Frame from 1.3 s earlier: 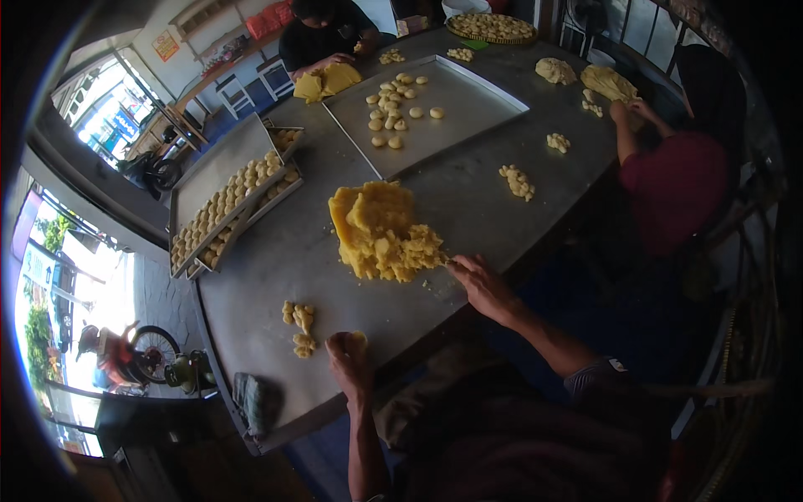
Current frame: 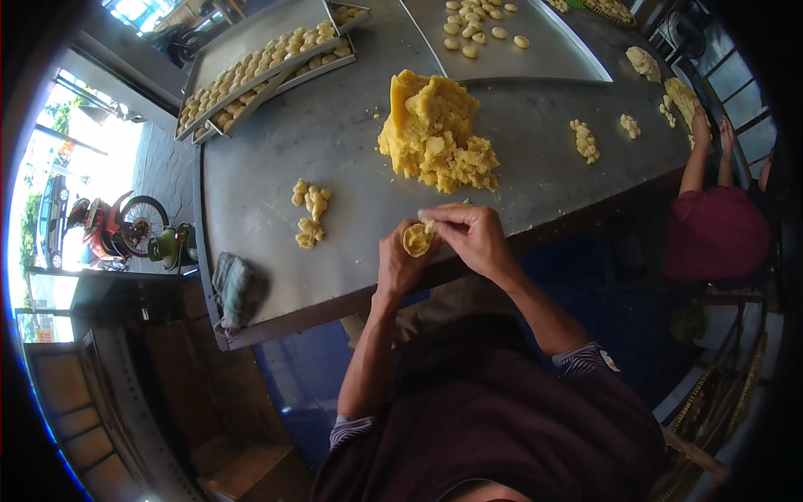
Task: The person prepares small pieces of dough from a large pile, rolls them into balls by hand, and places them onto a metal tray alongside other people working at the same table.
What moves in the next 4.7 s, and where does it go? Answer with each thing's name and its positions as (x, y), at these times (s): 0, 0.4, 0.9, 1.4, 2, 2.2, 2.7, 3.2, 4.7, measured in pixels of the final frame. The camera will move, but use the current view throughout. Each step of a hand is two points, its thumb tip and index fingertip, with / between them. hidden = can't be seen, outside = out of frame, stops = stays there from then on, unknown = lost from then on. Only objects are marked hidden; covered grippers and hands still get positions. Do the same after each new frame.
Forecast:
left hand: (437, 240)/(426, 229) (435, 235)/(428, 228) (427, 237)/(424, 229) (412, 224)/(406, 197) (420, 217)/(418, 205) (399, 219)/(397, 212) (398, 192)/(386, 195) (408, 242)/(407, 226) (516, 221)/(511, 216)
right hand: (431, 234)/(423, 213) (439, 226)/(430, 197) (417, 222)/(411, 185) (509, 193)/(508, 179) (513, 188)/(510, 176) (515, 194)/(511, 183) (523, 195)/(522, 182) (522, 195)/(523, 181) (590, 278)/(595, 266)

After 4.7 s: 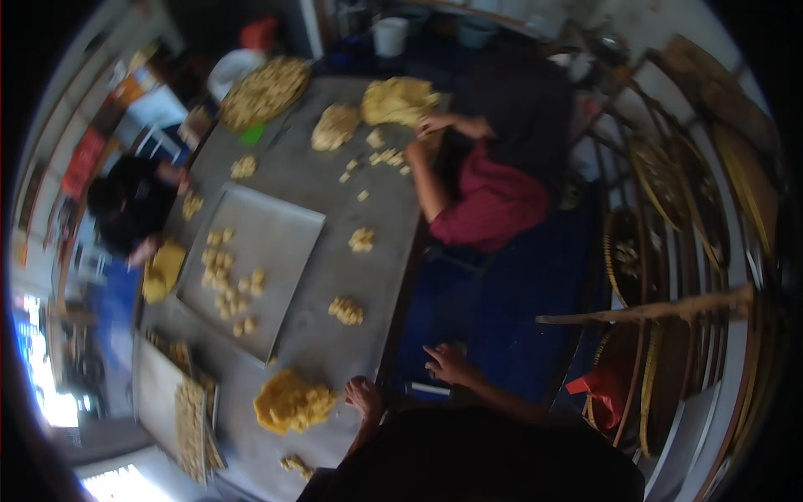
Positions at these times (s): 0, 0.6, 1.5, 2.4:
left hand: (367, 381)/(362, 380) (575, 248)/(577, 244) (694, 118)/(694, 112) (662, 77)/(660, 72)
right hand: (427, 366)/(426, 350) (559, 364)/(558, 365) (607, 288)/(607, 289) (651, 155)/(646, 148)

